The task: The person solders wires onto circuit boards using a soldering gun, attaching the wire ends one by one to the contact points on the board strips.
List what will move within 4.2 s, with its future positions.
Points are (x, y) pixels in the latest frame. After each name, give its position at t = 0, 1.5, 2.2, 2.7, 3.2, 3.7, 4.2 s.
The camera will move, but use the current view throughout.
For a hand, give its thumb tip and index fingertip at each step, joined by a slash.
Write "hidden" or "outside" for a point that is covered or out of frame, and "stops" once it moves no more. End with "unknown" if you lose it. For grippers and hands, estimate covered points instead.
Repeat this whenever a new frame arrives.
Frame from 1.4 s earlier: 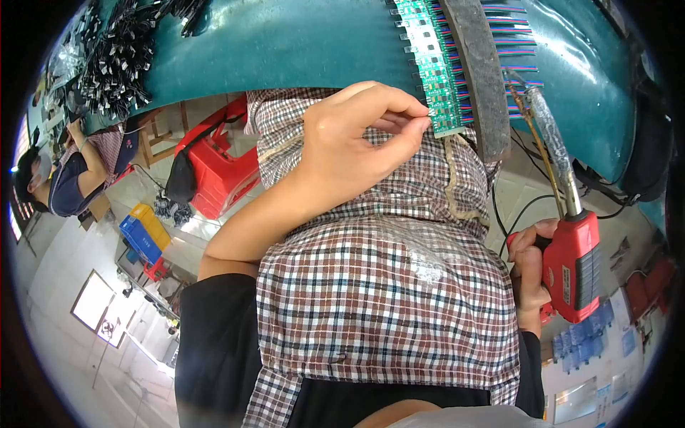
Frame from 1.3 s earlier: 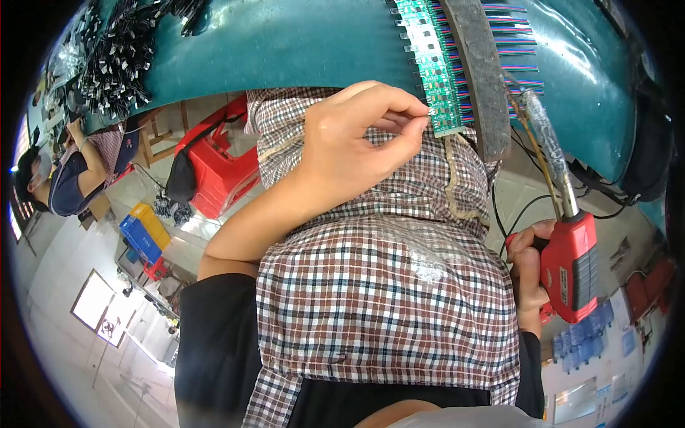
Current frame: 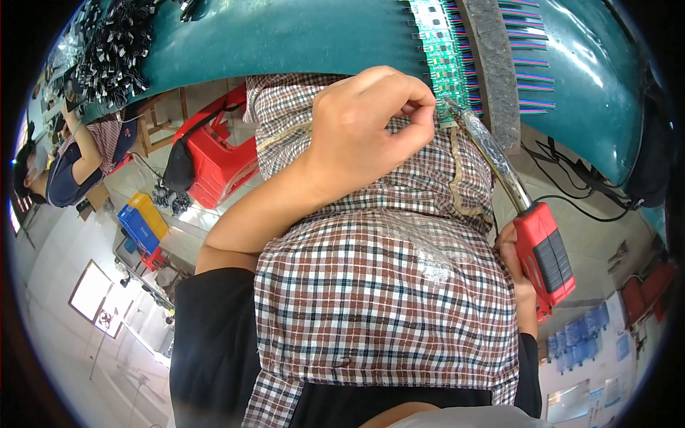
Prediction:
red soldering gun: (536, 228) (542, 234) (581, 232) (576, 228) (581, 224) (581, 228) (563, 234)
right hand: (493, 246)/(502, 233) (498, 250)/(504, 237) (539, 239)/(547, 229) (535, 234)/(542, 225) (536, 231)/(545, 222) (536, 234)/(542, 225) (516, 246)/(526, 235)

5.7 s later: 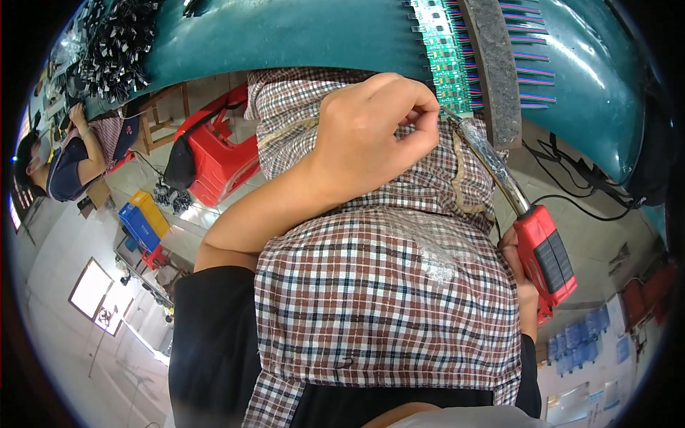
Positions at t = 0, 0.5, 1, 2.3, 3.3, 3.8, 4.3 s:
red soldering gun: (536, 229) (541, 232) (545, 234) (585, 227) (647, 169) hidden (633, 59)
coiled black USB cable: hidden hidden hidden hidden outside (460, 54) (454, 63)
left hand: (421, 113)/(426, 105) (422, 110)/(426, 104) (426, 108)/(430, 102) (392, 56)/(388, 47) outside (481, 77)/(492, 48) (469, 83)/(479, 62)
right hand: (495, 250)/(508, 234) (498, 251)/(510, 235) (501, 250)/(514, 236) (540, 233)/(549, 221) (597, 180)/(598, 163) (513, 109)/(558, 21) (529, 119)/(571, 36)

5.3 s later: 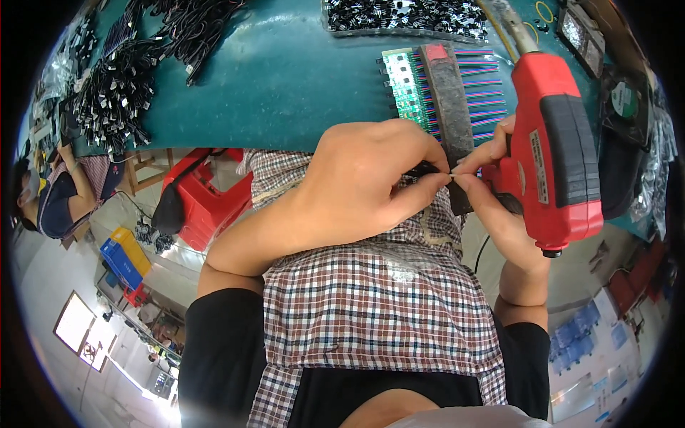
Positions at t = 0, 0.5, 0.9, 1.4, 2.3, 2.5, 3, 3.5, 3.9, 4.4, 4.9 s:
red soldering gun: (550, 121) (601, 136) (559, 193) (534, 191) (538, 202) (541, 205) (568, 215) (573, 212) (573, 209) (558, 221) (528, 219)
coiled black USB cable: (422, 170) (365, 83) (381, 71) (384, 79) (388, 86) (389, 85) (398, 78) (405, 81) (411, 93) (382, 100) (381, 95)
left hand: (430, 173)/(430, 164) (386, 82)/(380, 77) (397, 66)/(390, 64) (397, 79)/(385, 72) (392, 84)/(385, 85) (393, 83)/(386, 84) (398, 78)/(393, 76) (414, 83)/(407, 80) (417, 86)/(409, 87) (396, 99)/(385, 94) (380, 94)/(377, 92)
right hand: (466, 181)/(486, 125) (523, 178)/(553, 127) (505, 228)/(522, 183) (488, 221)/(494, 207) (493, 232)/(501, 209) (495, 233)/(502, 207) (517, 239)/(525, 211) (528, 236)/(532, 207) (526, 233)/(532, 204) (509, 246)/(518, 214) (481, 247)/(490, 231)

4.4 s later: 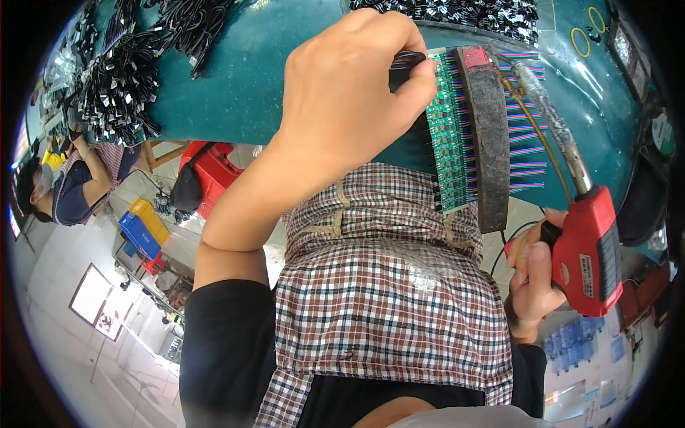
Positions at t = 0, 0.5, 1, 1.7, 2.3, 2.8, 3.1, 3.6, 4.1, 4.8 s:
red soldering gun: (590, 224) (557, 215) (554, 206) (561, 207) (585, 217) (589, 220) (590, 210) (596, 221) (623, 186) (598, 171)
coiled black USB cable: (404, 65) (403, 60) (407, 44) (410, 42) (409, 50) (343, 71) stops
coiled black USB cable: hidden hidden hidden hidden hidden hidden hidden hidden (408, 136) (426, 159)
left hand: (420, 66)/(407, 58) (402, 60)/(399, 57) (416, 46)/(405, 44) (418, 45)/(404, 45) (418, 53)/(405, 49) (240, 39)/(214, 40) (266, 72)/(252, 64) outside (456, 139)/(452, 128) (454, 163)/(458, 152)
right hand: (535, 243)/(549, 209) (505, 238)/(516, 223) (502, 231)/(511, 222) (505, 231)/(510, 229) (531, 236)/(535, 225) (541, 234)/(543, 228) (541, 225)/(542, 222) (545, 235)/(548, 228) (536, 221)/(568, 160) (503, 220)/(540, 151)

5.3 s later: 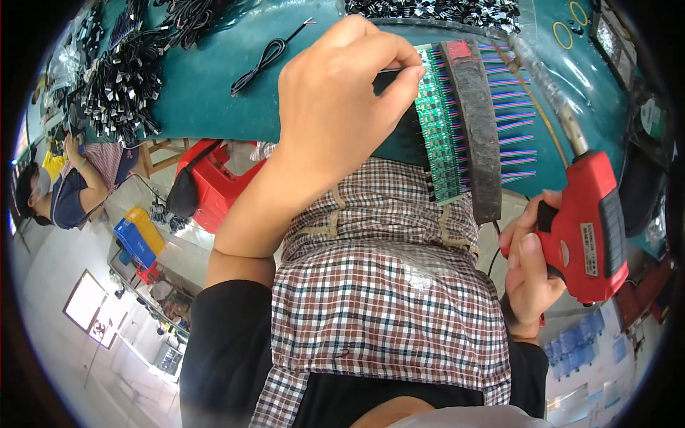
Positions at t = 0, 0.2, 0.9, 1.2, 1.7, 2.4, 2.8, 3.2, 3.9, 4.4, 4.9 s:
red soldering gun: (589, 198) (568, 200) (550, 199) (550, 201) (570, 223) (551, 214) (541, 201) (550, 200) (554, 202) (567, 211) (571, 209)
coiled black USB cable: (387, 78) (390, 68) (399, 82) (402, 86) (404, 88) (406, 92) (400, 89) hidden hidden hidden hidden
left hand: (408, 66)/(408, 61) (410, 49)/(410, 44) (422, 69)/(416, 74) (401, 75)/(398, 78) unknown
right hand: (521, 235)/(542, 187) (511, 230)/(524, 194) (502, 225)/(505, 218) (501, 229)/(505, 225) (518, 249)/(522, 247) (500, 241)/(505, 230) (490, 230)/(496, 224) (499, 227)/(499, 226) (503, 229)/(505, 231) (519, 235)/(518, 236) (523, 232)/(521, 230)

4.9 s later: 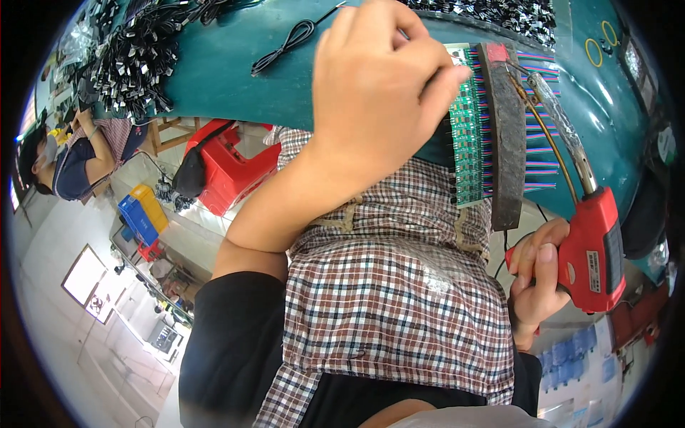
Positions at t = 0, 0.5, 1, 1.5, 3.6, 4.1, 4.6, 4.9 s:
red soldering gun: (593, 224) (597, 228) (579, 225) (563, 207) (575, 216) (588, 227) (606, 231) (612, 250)
coiled black USB cable: (292, 41) (295, 24) hidden hidden hidden hidden hidden hidden
left hand: (438, 62)/(431, 60) (332, 14)/(318, 14) (443, 76)/(449, 72) (461, 64)/(453, 68) unknown
right hand: (545, 242)/(542, 239) (548, 246)/(546, 241) (530, 245)/(533, 235) (515, 229)/(519, 222) (523, 236)/(526, 239) (537, 244)/(536, 247) (557, 247)/(556, 247) (565, 263)/(562, 261)

